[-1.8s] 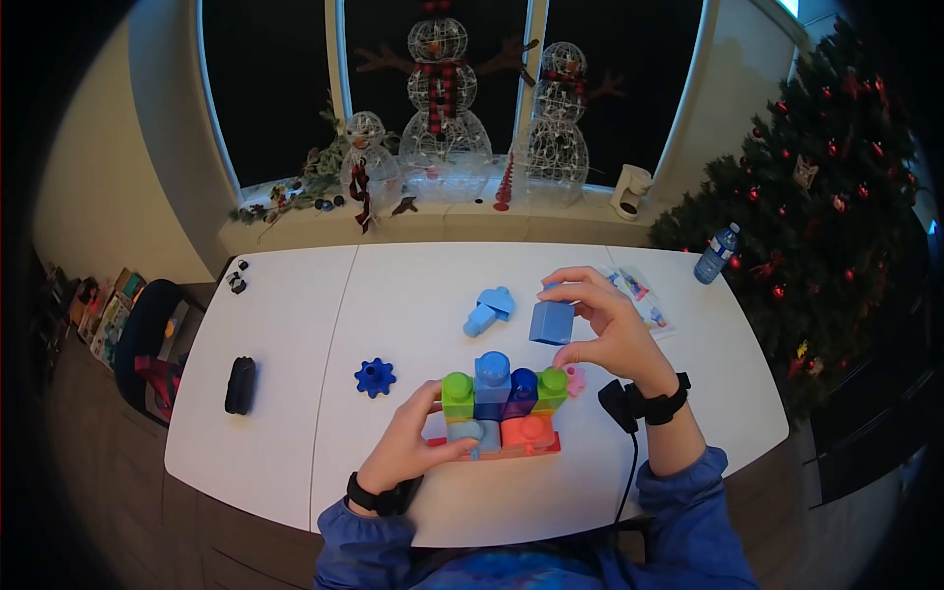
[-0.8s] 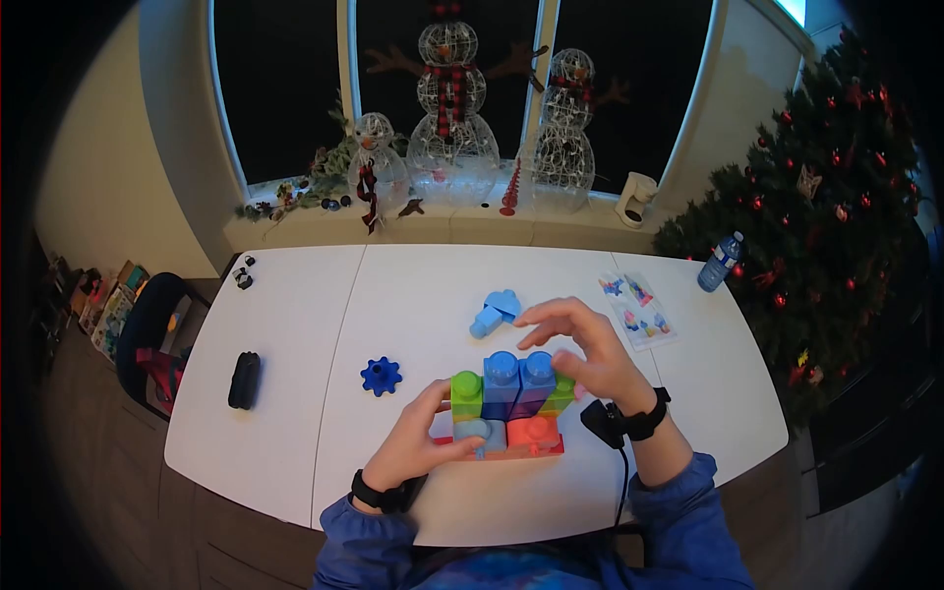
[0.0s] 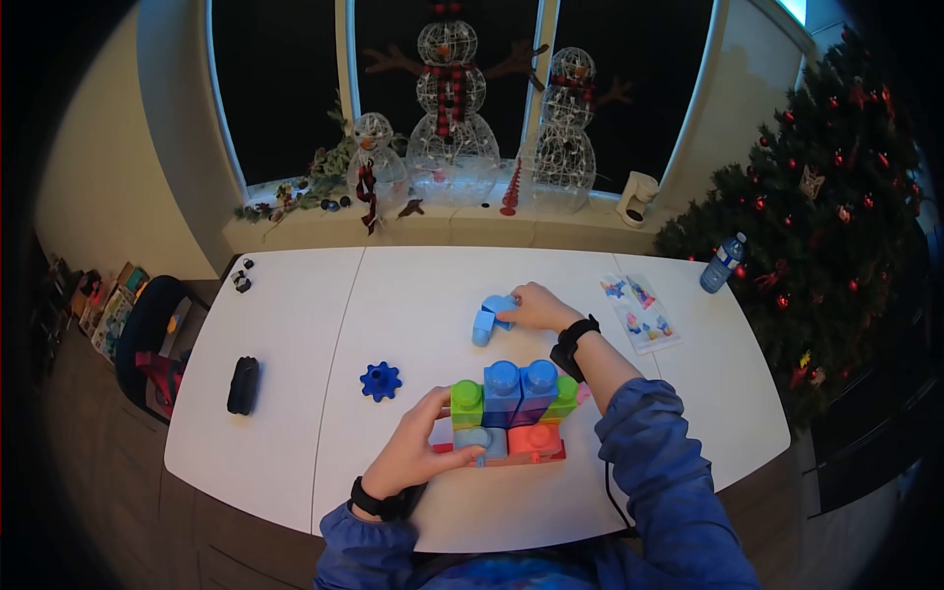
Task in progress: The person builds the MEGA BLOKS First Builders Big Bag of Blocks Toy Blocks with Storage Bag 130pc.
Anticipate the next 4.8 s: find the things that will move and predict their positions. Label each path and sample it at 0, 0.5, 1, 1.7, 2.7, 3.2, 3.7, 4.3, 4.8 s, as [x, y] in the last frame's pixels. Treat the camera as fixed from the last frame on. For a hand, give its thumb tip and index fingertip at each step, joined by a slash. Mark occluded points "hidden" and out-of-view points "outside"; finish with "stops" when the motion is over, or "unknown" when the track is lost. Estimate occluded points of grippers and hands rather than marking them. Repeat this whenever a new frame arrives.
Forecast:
multicolored block structure on red base: [507, 428] [507, 427] [506, 426] [507, 426] [507, 426] [507, 426] [506, 394] stops
medium blue square block: [540, 382] [540, 382] [540, 382] [540, 382] [540, 382] [540, 382] [530, 358] stops
light blue curved block: [500, 307] [513, 276] [526, 373] [525, 372] [525, 372] [525, 372] [516, 327] stops
small light blue block: [482, 327] [482, 327] [482, 327] [482, 327] [546, 309] [536, 331] [523, 277] stops
dark blue gear piece: [381, 381] [381, 381] [381, 381] [381, 381] [381, 381] [381, 381] [381, 381] [381, 381] [414, 399]
left hand: [479, 452]/[469, 395] [481, 451]/[469, 390] [483, 447]/[469, 389] [482, 447]/[468, 390] [482, 447]/[468, 389] [481, 446]/[468, 387] [477, 408]/[467, 349] [378, 370]/[361, 352] [414, 411]/[407, 388]
right hand: [500, 321]/[511, 298] [517, 290]/[526, 249] [530, 389]/[526, 335] [497, 323]/[479, 292] [539, 351]/[550, 276] [523, 370]/[547, 297] [550, 373]/[552, 337] stops

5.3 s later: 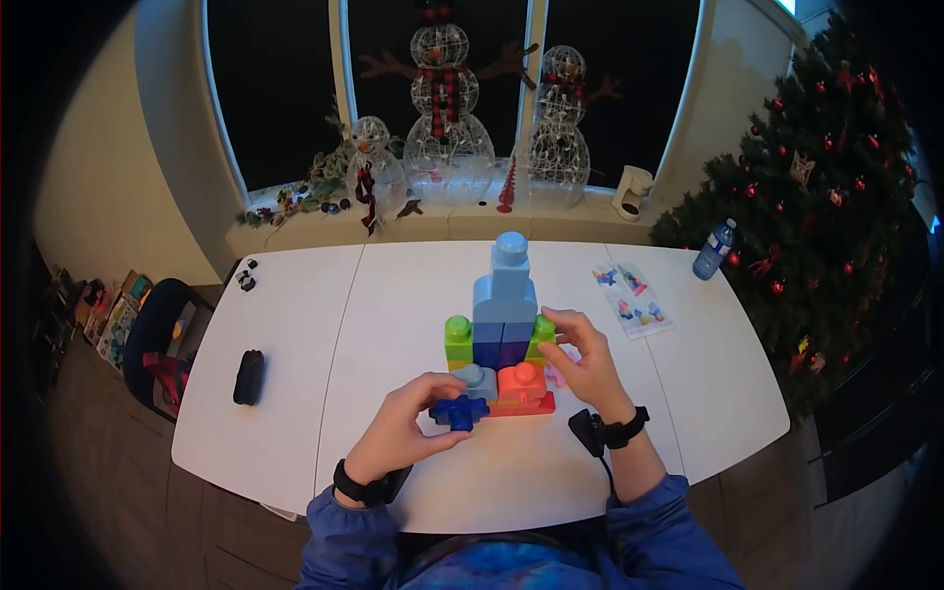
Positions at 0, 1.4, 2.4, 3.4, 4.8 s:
left hand: [465, 435]/[463, 395] [476, 428]/[452, 331] [462, 424]/[450, 393] [461, 422]/[451, 393] [472, 421]/[452, 329]

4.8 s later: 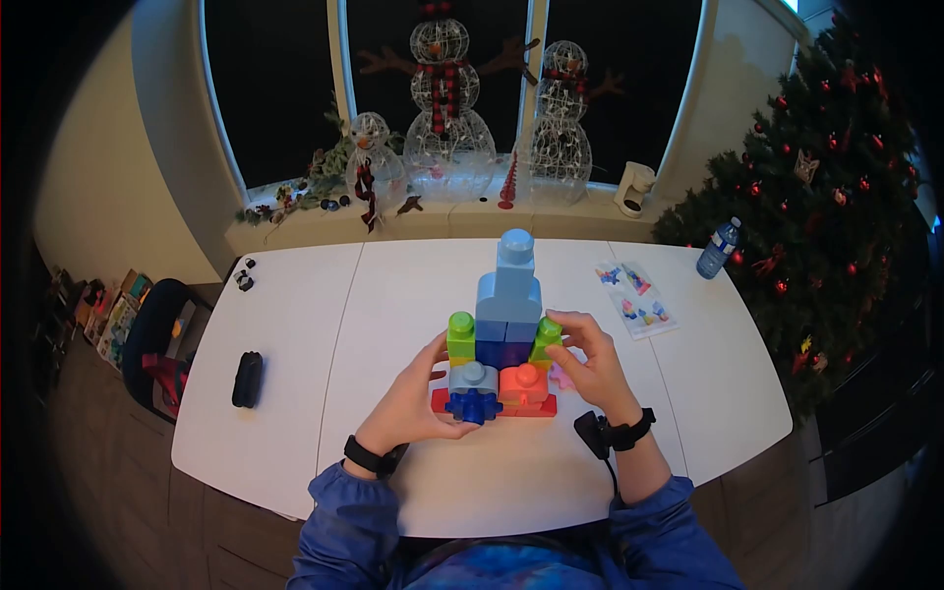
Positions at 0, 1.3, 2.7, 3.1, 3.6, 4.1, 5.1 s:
multicolored block structure on red base: [500, 369] [501, 371] [502, 372] [502, 373] [502, 374] [502, 373] [499, 349]
medium blue square block: [519, 332] [524, 334] [523, 335] [522, 334] [525, 337] [527, 338] [517, 310]
light blue curved block: [507, 299] [510, 304] [509, 306] [510, 305] [513, 308] [513, 309] [503, 281]
small light blue block: [515, 252] [519, 257] [518, 258] [519, 258] [523, 260] [524, 262] [509, 234]
dark blue gear piece: [472, 406] [474, 411] [478, 407] [478, 407] [478, 407] [478, 407] [473, 381]
pink gear piece: [561, 376] [561, 376] [565, 368] [571, 397] [529, 411] [530, 400] [525, 378]
left hand: [474, 426]/[453, 332] [473, 433]/[461, 399] [486, 372]/[489, 342] [491, 370]/[496, 343] [492, 371]/[501, 341] [486, 370]/[486, 331] [485, 325]/[473, 297]
right hand: [546, 349]/[546, 314] [511, 359]/[510, 329] [562, 381]/[569, 362] [575, 408]/[587, 394] [532, 424]/[541, 422] [545, 387]/[562, 362] [519, 325]/[528, 295]

